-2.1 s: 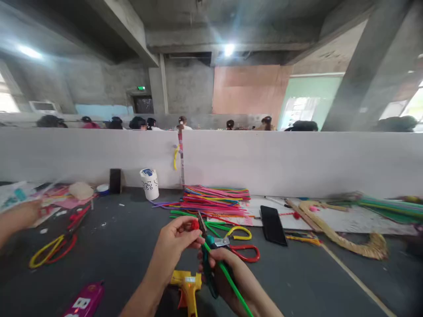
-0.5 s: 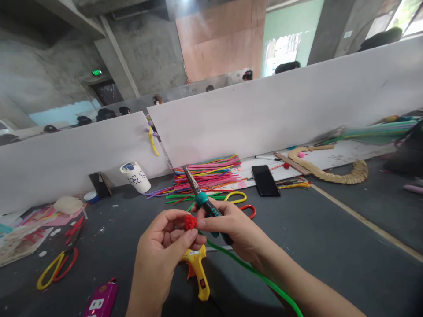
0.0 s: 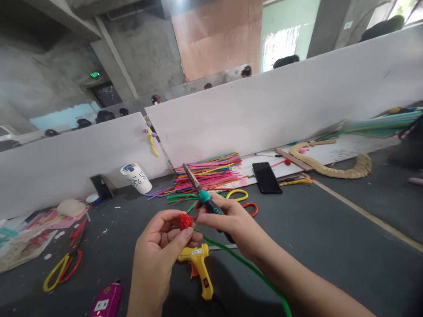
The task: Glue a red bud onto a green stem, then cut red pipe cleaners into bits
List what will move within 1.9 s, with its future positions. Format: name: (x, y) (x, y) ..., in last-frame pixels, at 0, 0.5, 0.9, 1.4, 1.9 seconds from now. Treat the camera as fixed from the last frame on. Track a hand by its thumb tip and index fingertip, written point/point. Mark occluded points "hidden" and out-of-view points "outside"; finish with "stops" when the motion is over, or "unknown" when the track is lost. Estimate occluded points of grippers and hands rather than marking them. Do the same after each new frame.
green pipe cleaner stem with red bud: (186, 222) (188, 231) (192, 231) (188, 226) (164, 230)
teal-handled pliers: (205, 198) (202, 206) (205, 206) (209, 201) (213, 230)
left hand: (194, 226)/(183, 216) (198, 236)/(187, 227) (201, 236)/(188, 227) (193, 232)/(185, 222) (162, 234)/(167, 224)
right hand: (201, 219)/(204, 221) (196, 229)/(201, 234) (203, 227)/(202, 233) (204, 219)/(206, 224) (219, 237)/(221, 237)

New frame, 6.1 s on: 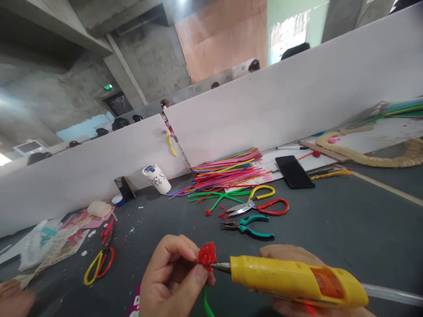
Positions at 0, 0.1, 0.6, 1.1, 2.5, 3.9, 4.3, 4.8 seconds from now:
green pipe cleaner stem with red bud: (207, 255) (207, 255) (204, 255) (204, 256) (216, 245) (218, 241) (213, 237) (218, 231)
yellow hot glue gun: (297, 282) (298, 281) (297, 279) (298, 279) hidden (262, 261) (271, 213) (251, 213)
left hand: (207, 259)/(193, 264) (206, 258)/(192, 263) (205, 260)/(192, 264) (205, 259)/(191, 264) (219, 254)/(203, 256) (228, 252)/(209, 250) (215, 241)/(207, 239) (218, 239)/(216, 229)
right hand: (265, 295)/(264, 297) (266, 296)/(261, 293) (271, 296)/(258, 271) (281, 301)/(264, 271) unknown

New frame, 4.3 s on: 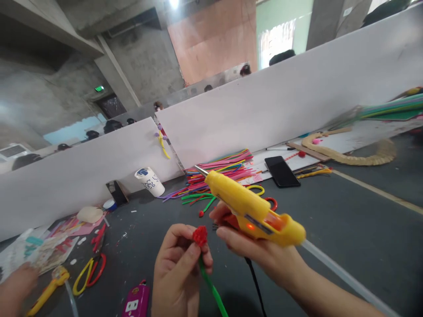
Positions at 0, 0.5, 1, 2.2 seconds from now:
green pipe cleaner stem with red bud: (200, 237) (205, 231) (210, 234) (209, 233)
yellow hot glue gun: (252, 212) (236, 212) (247, 219) (246, 217)
left hand: (201, 241)/(194, 239) (205, 239)/(204, 229) (212, 238)/(208, 233) (212, 237)/(204, 235)
right hand: (219, 231)/(214, 221) (213, 230)/(210, 224) (219, 231)/(213, 229) (217, 230)/(214, 232)

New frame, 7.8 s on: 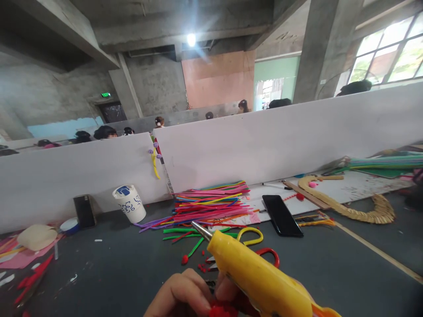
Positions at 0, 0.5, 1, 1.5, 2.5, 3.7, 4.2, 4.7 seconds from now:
green pipe cleaner stem with red bud: hidden hidden (208, 282) outside outside (169, 316) outside outside
yellow hot glue gun: hidden hidden (273, 265) (246, 260) (225, 307) outside outside outside

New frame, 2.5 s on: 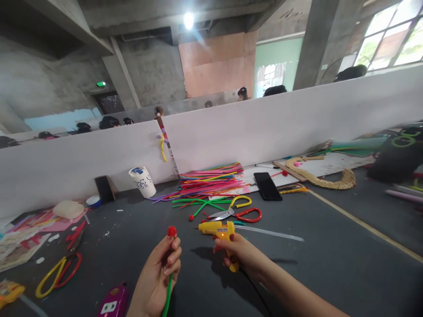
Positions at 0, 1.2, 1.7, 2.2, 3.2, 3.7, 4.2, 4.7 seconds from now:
green pipe cleaner stem with red bud: (172, 232) (187, 228) (210, 239) (211, 234) (164, 200) (175, 206) (181, 216) (194, 221)
yellow hot glue gun: (221, 232) (269, 240) stops
left hand: (174, 238)/(170, 245) (187, 235)/(186, 232) (211, 243)/(208, 239) (218, 248)/(218, 252) (166, 203)/(166, 202) (177, 213)/(177, 213) (188, 225)/(189, 226) (199, 231)/(200, 234)
right hand: (217, 242)/(216, 243) (272, 240)/(273, 243) (214, 265)/(209, 264) (216, 270)/(217, 276) (211, 272)/(213, 275) (221, 311)/(236, 315) (188, 235)/(189, 247) (203, 247)/(201, 260)

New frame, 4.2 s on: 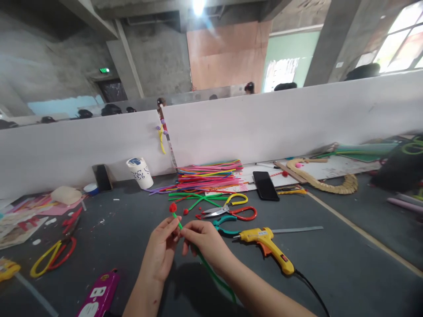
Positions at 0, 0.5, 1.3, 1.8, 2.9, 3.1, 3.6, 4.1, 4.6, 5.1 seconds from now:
green pipe cleaner stem with red bud: (174, 210) (186, 215) (180, 222) (181, 223) (197, 215) (196, 223) (202, 205) (185, 196) (182, 192) (162, 197)
left hand: (180, 219)/(181, 220) (190, 226)/(191, 229) (183, 229)/(180, 236) (180, 230)/(181, 231) (194, 231)/(198, 229) (194, 235)/(197, 229) (199, 232)/(204, 236) (196, 219)/(196, 226) (185, 213)/(187, 214) (170, 212)/(171, 212)
right hand: (179, 229)/(179, 241) (193, 242)/(190, 254) (188, 251)/(181, 265) (199, 238)/(196, 224) (196, 218)/(198, 222) (194, 224)/(195, 229) (199, 211)/(206, 216) (191, 212)/(190, 214) (193, 200)/(192, 202) (189, 198)/(188, 193)

